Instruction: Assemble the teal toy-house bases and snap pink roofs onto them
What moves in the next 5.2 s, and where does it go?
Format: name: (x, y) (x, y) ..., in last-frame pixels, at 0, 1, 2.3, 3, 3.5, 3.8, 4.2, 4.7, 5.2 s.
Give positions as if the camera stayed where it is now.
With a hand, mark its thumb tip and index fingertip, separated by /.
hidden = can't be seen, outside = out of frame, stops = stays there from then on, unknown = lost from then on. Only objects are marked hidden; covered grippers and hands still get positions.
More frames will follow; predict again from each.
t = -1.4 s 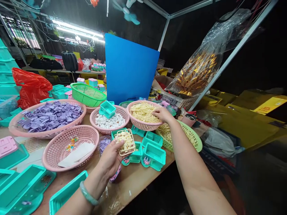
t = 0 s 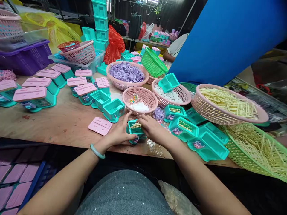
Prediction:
teal toy-house base: (136, 132) (134, 134) (137, 132) (138, 133) (138, 138) (139, 136) (138, 138) (134, 136) (89, 142)
pink toy roof: (100, 125) (100, 125) (116, 117) (121, 118) (144, 127) (141, 128) (138, 129) (134, 125) (80, 131)
left hand: (137, 137)/(134, 113) (125, 132)/(126, 119) (117, 126)/(117, 112) (123, 126)/(122, 113) (142, 132)/(145, 118) (127, 128)/(130, 117) (133, 129)/(132, 119) (126, 151)/(126, 115) (78, 160)/(77, 127)
right hand: (142, 126)/(136, 127) (136, 141)/(135, 121) (142, 124)/(142, 127) (144, 125)/(144, 129) (145, 136)/(142, 124) (145, 137)/(136, 122) (145, 140)/(135, 124) (142, 147)/(136, 118) (95, 153)/(83, 129)

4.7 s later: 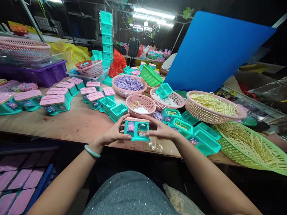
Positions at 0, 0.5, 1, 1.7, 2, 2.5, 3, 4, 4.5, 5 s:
teal toy-house base: (137, 131) (100, 136) (62, 119) stops
pink toy roof: (137, 120) (97, 125) (57, 112) stops
teal toy-house base: (119, 112) (119, 112) (114, 116) (99, 123) (101, 128) (109, 132) (118, 133) (120, 135) (123, 135) (123, 135)
small purple plastic piece: (120, 136) (120, 136) (120, 136) (120, 136) (121, 138) (131, 139) (122, 132) (123, 138) (126, 143) (127, 146)
left hand: (132, 137)/(130, 114) (94, 146)/(91, 123) (73, 122)/(38, 112) (93, 121)/(93, 106) (90, 125)/(94, 122) (101, 127)/(101, 126) (112, 131)/(111, 128) (118, 137)/(113, 131) (121, 144)/(116, 132) (123, 148)/(117, 131)
right hand: (144, 135)/(138, 116) (106, 144)/(99, 122) (109, 114)/(108, 111) (112, 116)/(110, 115) (124, 138)/(121, 134) (135, 143)/(131, 133) (122, 134)/(123, 132) (121, 140)/(123, 135) (124, 146)/(125, 140) (125, 148)/(126, 142)

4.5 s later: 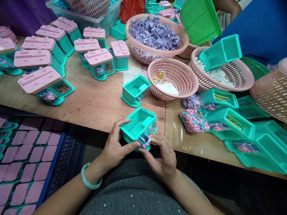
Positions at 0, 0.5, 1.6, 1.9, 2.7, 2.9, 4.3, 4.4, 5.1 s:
teal toy-house base: (139, 126) (140, 126) (145, 131) (144, 131) (144, 130) (145, 129) (148, 128) stops
small purple plastic piece: (144, 140) (145, 142) (149, 146) (149, 148) (150, 147) (150, 146) (153, 145) stops
left hand: (137, 143)/(129, 121) (140, 147)/(131, 121) (144, 150)/(139, 129) (148, 157)/(140, 128) (147, 153)/(140, 128) (146, 149)/(141, 127) (149, 147)/(143, 131) (149, 147)/(143, 132) (151, 148)/(144, 141)
right hand: (142, 147)/(146, 141) (143, 148)/(145, 142) (145, 149)/(147, 145) (148, 148)/(145, 146) (146, 148)/(144, 146) (147, 147)/(146, 145) (151, 146)/(150, 138) stops

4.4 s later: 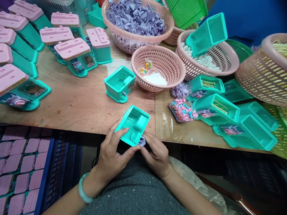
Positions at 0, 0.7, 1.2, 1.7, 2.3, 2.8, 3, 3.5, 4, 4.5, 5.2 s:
teal toy-house base: (133, 126) (133, 126) (133, 125) (139, 123) (141, 121) (133, 123) (131, 124) (129, 125) (126, 121) (136, 126) (165, 121)
small purple plastic piece: (142, 142) (143, 142) (143, 139) (142, 139) (141, 138) (140, 139) (138, 139) (133, 142) (120, 125) (128, 131) (156, 117)
left hand: (137, 145)/(129, 130) (138, 146)/(130, 139) (139, 144)/(131, 139) (140, 133)/(145, 100) (141, 134)/(148, 101) (141, 148)/(115, 114) (135, 145)/(115, 116) (131, 143)/(112, 116) (119, 127)/(112, 107) (131, 126)/(124, 108) (158, 107)/(154, 109)
right hand: (140, 143)/(138, 135) (141, 142)/(140, 135) (141, 141)/(139, 134) (140, 142)/(139, 134) (141, 142)/(140, 134) (143, 144)/(148, 119) (140, 141)/(136, 125) (136, 144)/(136, 118) (131, 127)/(133, 99) (133, 136)/(145, 103) (199, 108)/(194, 111)

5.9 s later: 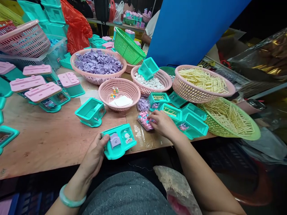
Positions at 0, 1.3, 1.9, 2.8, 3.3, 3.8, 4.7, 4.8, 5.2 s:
teal toy-house base: (119, 141) (117, 140) (123, 135) (129, 136) stops
small purple plastic piece: (115, 140) (121, 145) (119, 146) hidden hidden hidden hidden hidden hidden
cream plastic parts frames: hidden hidden hidden hidden (227, 74) (227, 88) (182, 92) (178, 88) (169, 89)
left hand: (109, 133)/(112, 132) (114, 142)/(105, 135) (115, 143)/(113, 126) (194, 99)/(202, 93) (220, 73)/(211, 73) (242, 89)/(222, 92) (196, 81)/(189, 83) (184, 81)/(181, 80) (173, 85)/(173, 78)
right hand: (150, 120)/(147, 120) (124, 145)/(125, 148) (136, 140)/(138, 125) (202, 94)/(194, 91) (222, 73)/(223, 76) (222, 104)/(220, 105) (190, 85)/(187, 86) (197, 81)/(194, 80) (198, 76)/(203, 76)

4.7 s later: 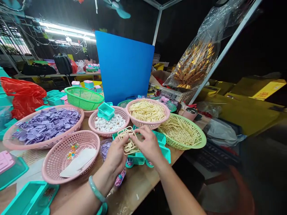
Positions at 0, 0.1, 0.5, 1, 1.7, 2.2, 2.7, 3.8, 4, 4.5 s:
cream plastic parts frames: (128, 141) (124, 138) (118, 140) (99, 156) outside outside outside outside outside outside
small bag of colorful beads: hidden hidden hidden hidden (56, 165) (58, 159) outside outside outside hidden
sticker packet: hidden hidden hidden hidden (67, 173) (67, 173) (80, 165) (79, 155) (75, 160) outside
left hand: (132, 132)/(130, 131) (126, 131)/(125, 129) (120, 136)/(120, 129) (97, 151)/(102, 142) (29, 207)/(42, 194) outside/(28, 202) (26, 213)/(37, 201) outside/(34, 203) outside/(34, 205) outside/(34, 201)
right hand: (133, 132)/(133, 131) (140, 122)/(138, 121) (143, 113)/(146, 114) (118, 158)/(107, 159) (63, 180)/(61, 162) (56, 164)/(59, 164) (80, 164)/(76, 162) (71, 153)/(81, 154) (72, 151)/(82, 149) outside/(55, 201)

